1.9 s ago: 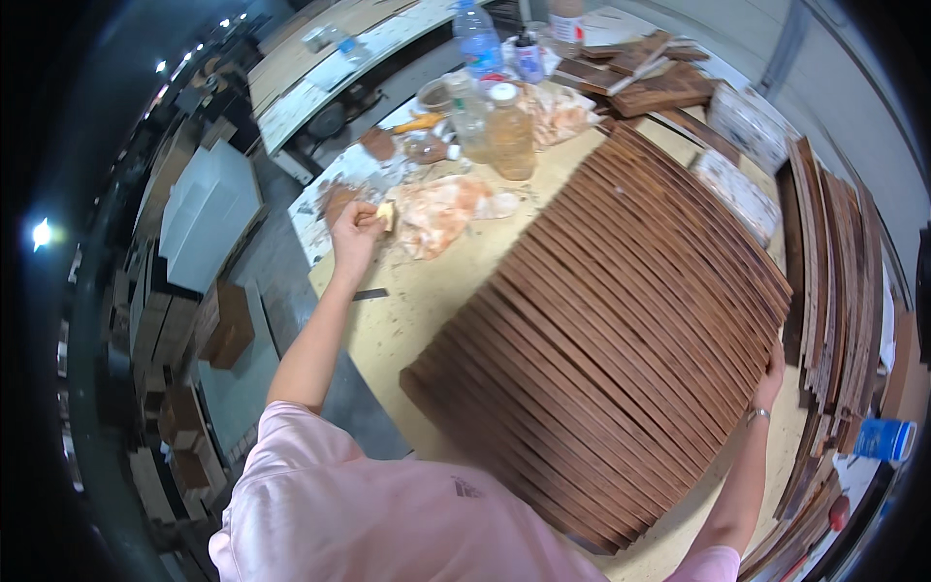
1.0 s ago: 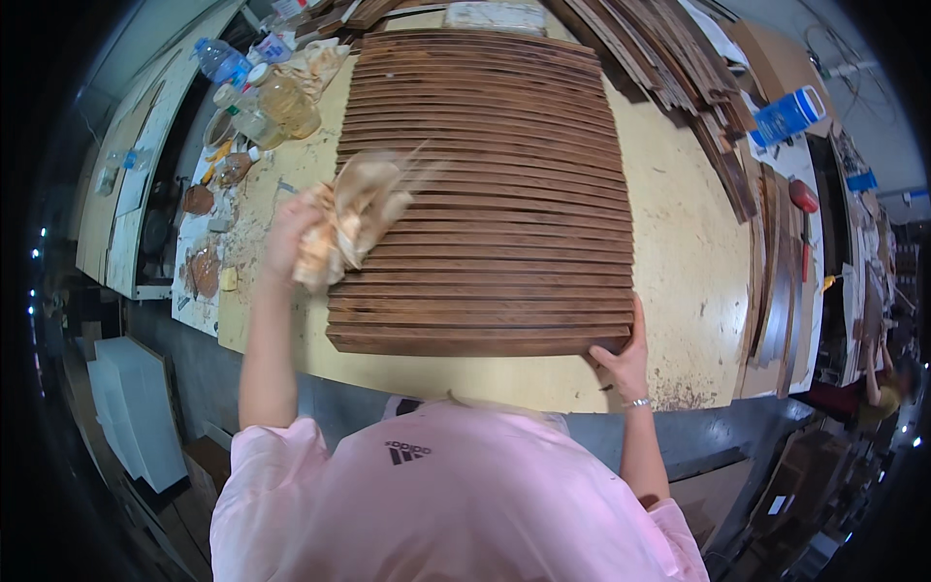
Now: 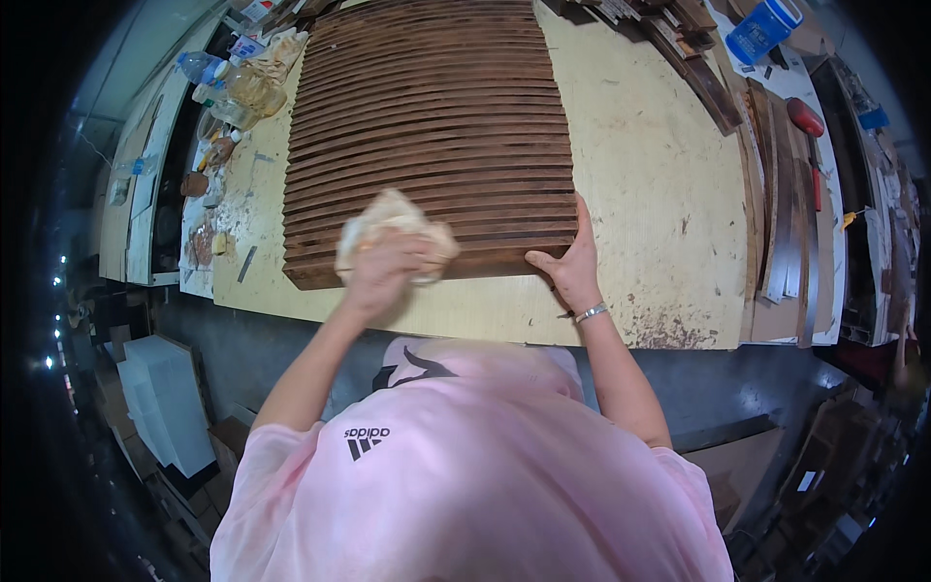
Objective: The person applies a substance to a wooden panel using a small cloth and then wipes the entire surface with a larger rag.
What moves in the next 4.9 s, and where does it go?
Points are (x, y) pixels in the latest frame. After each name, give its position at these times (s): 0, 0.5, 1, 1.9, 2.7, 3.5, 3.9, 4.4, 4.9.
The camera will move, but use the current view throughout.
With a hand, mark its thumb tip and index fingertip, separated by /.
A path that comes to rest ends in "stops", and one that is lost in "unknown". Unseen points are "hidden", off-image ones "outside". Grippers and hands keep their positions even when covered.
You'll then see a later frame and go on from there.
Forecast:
large stained white rag: (396, 237) (435, 239) (417, 236) (255, 276) (319, 247) (533, 150) (494, 158) (492, 139) (472, 147)
left hand: (412, 264)/(425, 259) (433, 270)/(452, 241) (411, 264)/(424, 239) (261, 263)/(273, 253) (323, 272)/(328, 253) (550, 174)/(565, 159) (477, 174)/(491, 158) (516, 174)/(536, 145) (484, 179)/(507, 153)
right hand: (527, 254)/(573, 192) (529, 259)/(572, 188) (532, 258)/(576, 188) (534, 261)/(573, 193) (540, 261)/(583, 195) (531, 252)/(574, 187) (528, 248)/(571, 178) (521, 170)/(563, 128) (524, 169)/(560, 131)

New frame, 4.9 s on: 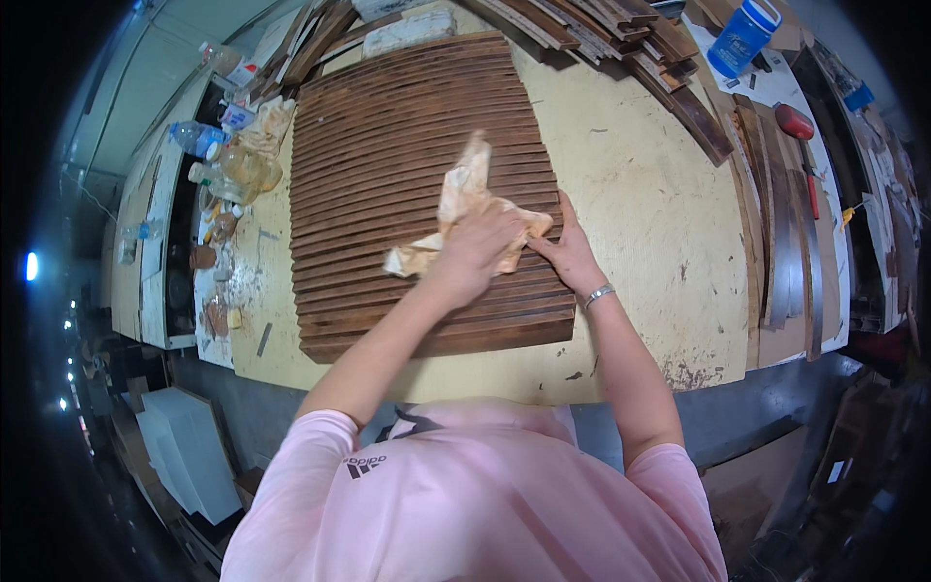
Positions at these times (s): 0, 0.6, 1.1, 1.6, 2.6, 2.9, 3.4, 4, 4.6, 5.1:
large stained white rag: (473, 218) (435, 230) (327, 258) (386, 247) (403, 219) (487, 199) (341, 231) (360, 186) (445, 183) (307, 251)
left hand: (487, 250)/(507, 224) (434, 214)/(433, 188) (332, 249)/(333, 224) (414, 249)/(415, 242) (429, 249)/(434, 214) (528, 225)/(537, 184) (366, 221)/(376, 194) (363, 194)/(375, 173) (446, 196)/(463, 169) (297, 221)/(304, 214)
right hand: (525, 237)/(558, 190) (525, 235)/(555, 189) (528, 237)/(559, 190) (530, 237)/(563, 194) (552, 182)/(571, 156) (551, 176)/(555, 155) (552, 175)/(553, 158) (555, 174)/(555, 162) (557, 152)/(554, 145) (551, 148)/(551, 142)

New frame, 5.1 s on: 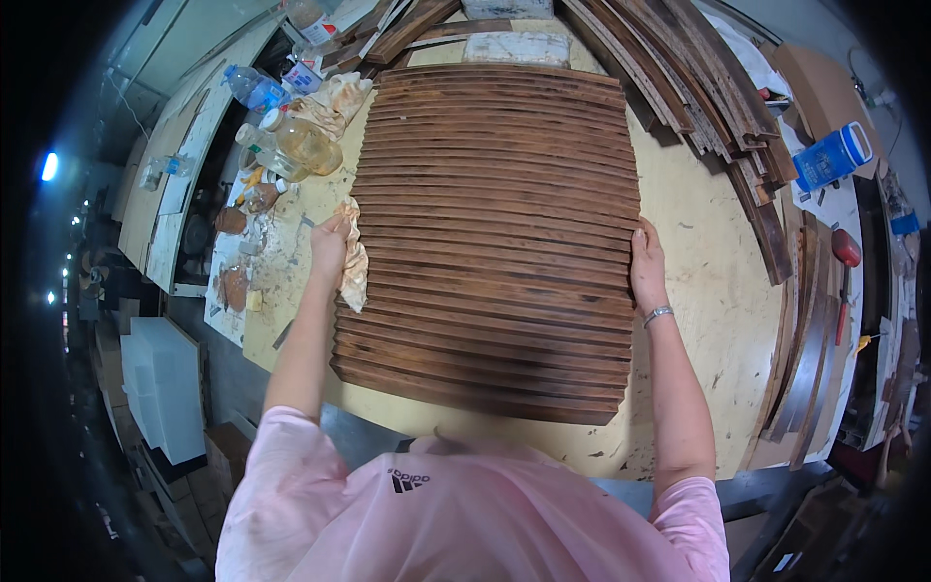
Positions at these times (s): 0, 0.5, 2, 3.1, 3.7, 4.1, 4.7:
small yellow sponge: (255, 300) (255, 300) (255, 300) (286, 248) (603, 220) (590, 220) (362, 198)
large stained white rag: (351, 250) (499, 194) (331, 257) (465, 333) stops
left hand: (348, 219)/(357, 212) (535, 223)/(544, 214) (324, 233)/(328, 224) (294, 257)/(282, 238) (594, 212)/(615, 216) (578, 209)/(607, 217) (342, 200)/(364, 188)
right hand: (636, 228)/(634, 217) (630, 219)/(637, 235) (631, 202)/(638, 217) (653, 211)/(656, 221) (636, 215)/(641, 232) stops

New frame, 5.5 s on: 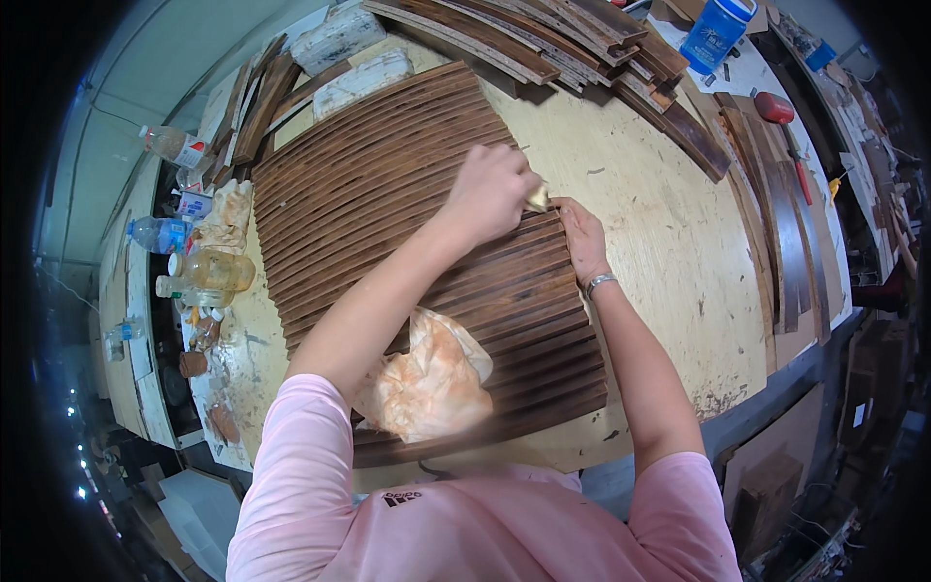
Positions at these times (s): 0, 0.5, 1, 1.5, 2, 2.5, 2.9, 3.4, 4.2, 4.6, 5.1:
small yellow sponge: (537, 198) (432, 241) (533, 215) (310, 289) (367, 271) (348, 259) (355, 258) (363, 258) stops
left hand: (519, 194)/(530, 185) (407, 243)/(429, 234) (522, 221)/(525, 201) (307, 293)/(308, 272) (366, 278)/(367, 259) (356, 263)/(346, 247) (356, 307)/(362, 287) outside outside outside (361, 308)/(358, 290)
right hand: (561, 207)/(548, 205) (560, 205)/(548, 202) (561, 205)/(550, 202) (566, 204)/(556, 201) (575, 197)/(563, 194) (561, 185)/(560, 190) (560, 187)/(560, 191) (565, 171)/(567, 181) (570, 168)/(573, 175) (562, 172)/(567, 181) (563, 176)/(567, 191)

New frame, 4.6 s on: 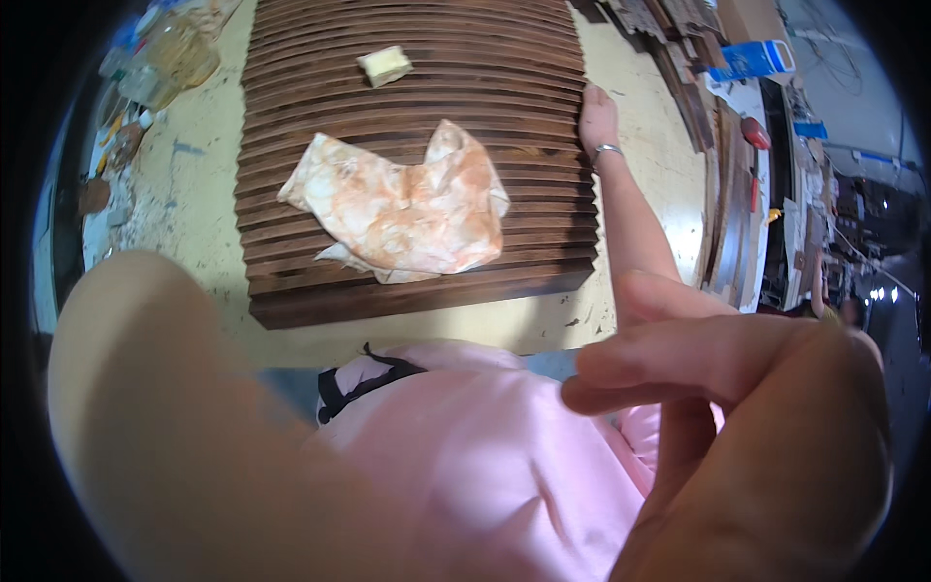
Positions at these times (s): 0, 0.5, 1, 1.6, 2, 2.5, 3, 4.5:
small yellow sponge: (384, 65) (384, 65) (397, 64) (242, 93) (291, 61) (224, 111) (143, 226) (139, 265)
large stained white rag: (403, 210) (403, 210) (403, 210) (403, 210) (403, 210) (403, 210) (403, 210) (280, 77)
left hand: (635, 500)/(651, 484) (398, 98)/(396, 81) (400, 78)/(396, 52) (240, 103)/(250, 82) (297, 68)/(300, 45) (233, 119)/(232, 99) (151, 230)/(138, 216) (300, 77)/(317, 53)

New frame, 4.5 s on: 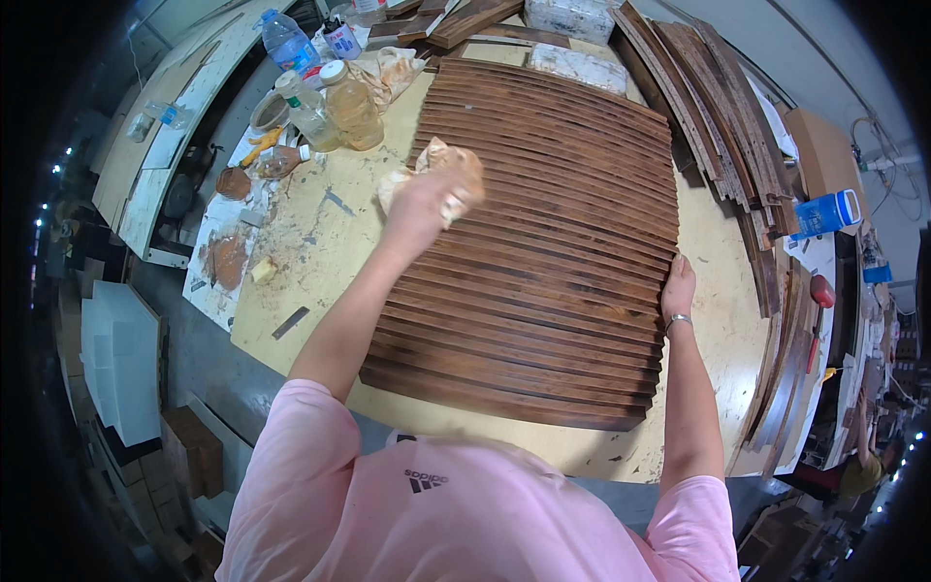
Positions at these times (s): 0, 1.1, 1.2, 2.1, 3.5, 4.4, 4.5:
large stained white rag: (433, 183) (383, 243) (380, 244) (525, 214) (615, 296) (400, 239) (404, 236)
left hand: (450, 192)/(468, 177) (401, 229)/(389, 237) (400, 234)/(389, 239) (544, 231)/(538, 224) (607, 287)/(622, 278) (400, 242)/(409, 236) (406, 240)/(413, 233)
right hand: (678, 252)/(669, 257) (662, 284)/(659, 278) (660, 287)/(660, 279) (659, 285)/(670, 274) (628, 252)/(663, 225) stops

